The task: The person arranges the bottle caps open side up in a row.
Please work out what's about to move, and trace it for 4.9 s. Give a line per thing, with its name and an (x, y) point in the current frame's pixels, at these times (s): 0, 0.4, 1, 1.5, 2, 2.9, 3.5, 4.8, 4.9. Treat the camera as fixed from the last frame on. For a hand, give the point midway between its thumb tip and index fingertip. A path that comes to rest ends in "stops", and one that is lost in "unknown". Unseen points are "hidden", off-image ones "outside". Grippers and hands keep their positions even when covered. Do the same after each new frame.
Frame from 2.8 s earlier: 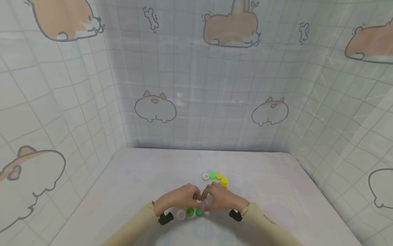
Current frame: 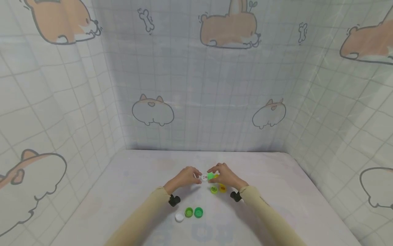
white bottle cap: (204, 178) (204, 179) (204, 181) (203, 183) (204, 186) (202, 187) (202, 178) (201, 183) (201, 184)
left hand: (196, 181) (197, 182) (196, 183) (196, 186) (196, 188) (197, 189) (197, 180) (196, 187) (196, 188)
right hand: (203, 179) (200, 181) (199, 183) (199, 185) (200, 189) (198, 189) (199, 181) (197, 187) (197, 187)

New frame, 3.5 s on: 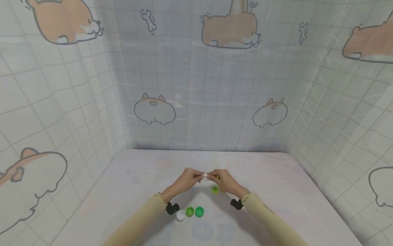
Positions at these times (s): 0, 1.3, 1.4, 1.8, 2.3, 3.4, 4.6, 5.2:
white bottle cap: (205, 176) (204, 180) (205, 181) (205, 182) (205, 182) (209, 187) (210, 206) (209, 209)
left hand: (199, 177) (199, 185) (199, 185) (199, 186) (200, 186) (203, 191) (204, 212) (203, 214)
right hand: (201, 178) (200, 184) (200, 184) (200, 186) (201, 185) (205, 191) (206, 211) (205, 213)

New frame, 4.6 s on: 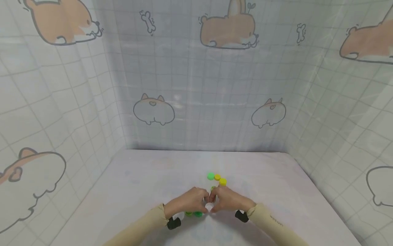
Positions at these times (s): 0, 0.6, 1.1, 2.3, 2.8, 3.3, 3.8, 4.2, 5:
left hand: (203, 211) (202, 213) (201, 213) (200, 200) (199, 195) (202, 188) (205, 187) (207, 191) (207, 194)
right hand: (205, 210) (203, 213) (202, 213) (209, 198) (210, 194) (212, 186) (211, 188) (210, 191) (209, 194)

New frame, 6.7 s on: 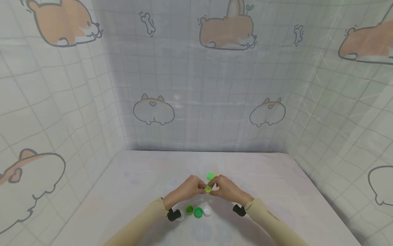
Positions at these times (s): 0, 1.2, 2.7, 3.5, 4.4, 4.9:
yellow-green bottle cap: (208, 189) (207, 182) (208, 180) (207, 183) (208, 188) (209, 189)
left hand: (202, 193) (201, 184) (203, 183) (201, 187) (203, 191) (203, 193)
right hand: (202, 193) (202, 184) (205, 180) (202, 186) (204, 191) (204, 192)

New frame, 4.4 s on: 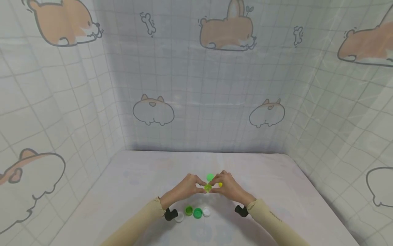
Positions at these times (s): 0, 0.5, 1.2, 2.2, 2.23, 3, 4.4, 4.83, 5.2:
yellow-green bottle cap: (208, 188) (208, 189) (210, 190) (217, 206) (217, 207) (216, 209) (217, 205) (216, 210) (216, 210)
left hand: (202, 191) (202, 193) (205, 194) (212, 211) (212, 212) (211, 215) (213, 210) (210, 206) (201, 200)
right hand: (203, 191) (203, 192) (206, 194) (214, 209) (214, 210) (213, 213) (213, 208) (212, 205) (216, 197)

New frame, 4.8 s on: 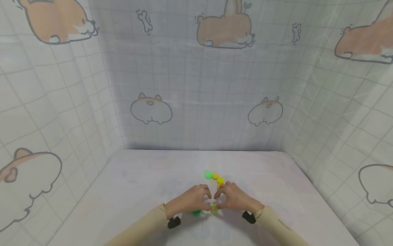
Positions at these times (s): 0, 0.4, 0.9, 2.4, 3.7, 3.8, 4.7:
left hand: (207, 207) (198, 201) (197, 199) (197, 180) (203, 176) stops
right hand: (210, 206) (213, 197) (213, 195) (209, 178) (206, 177) stops

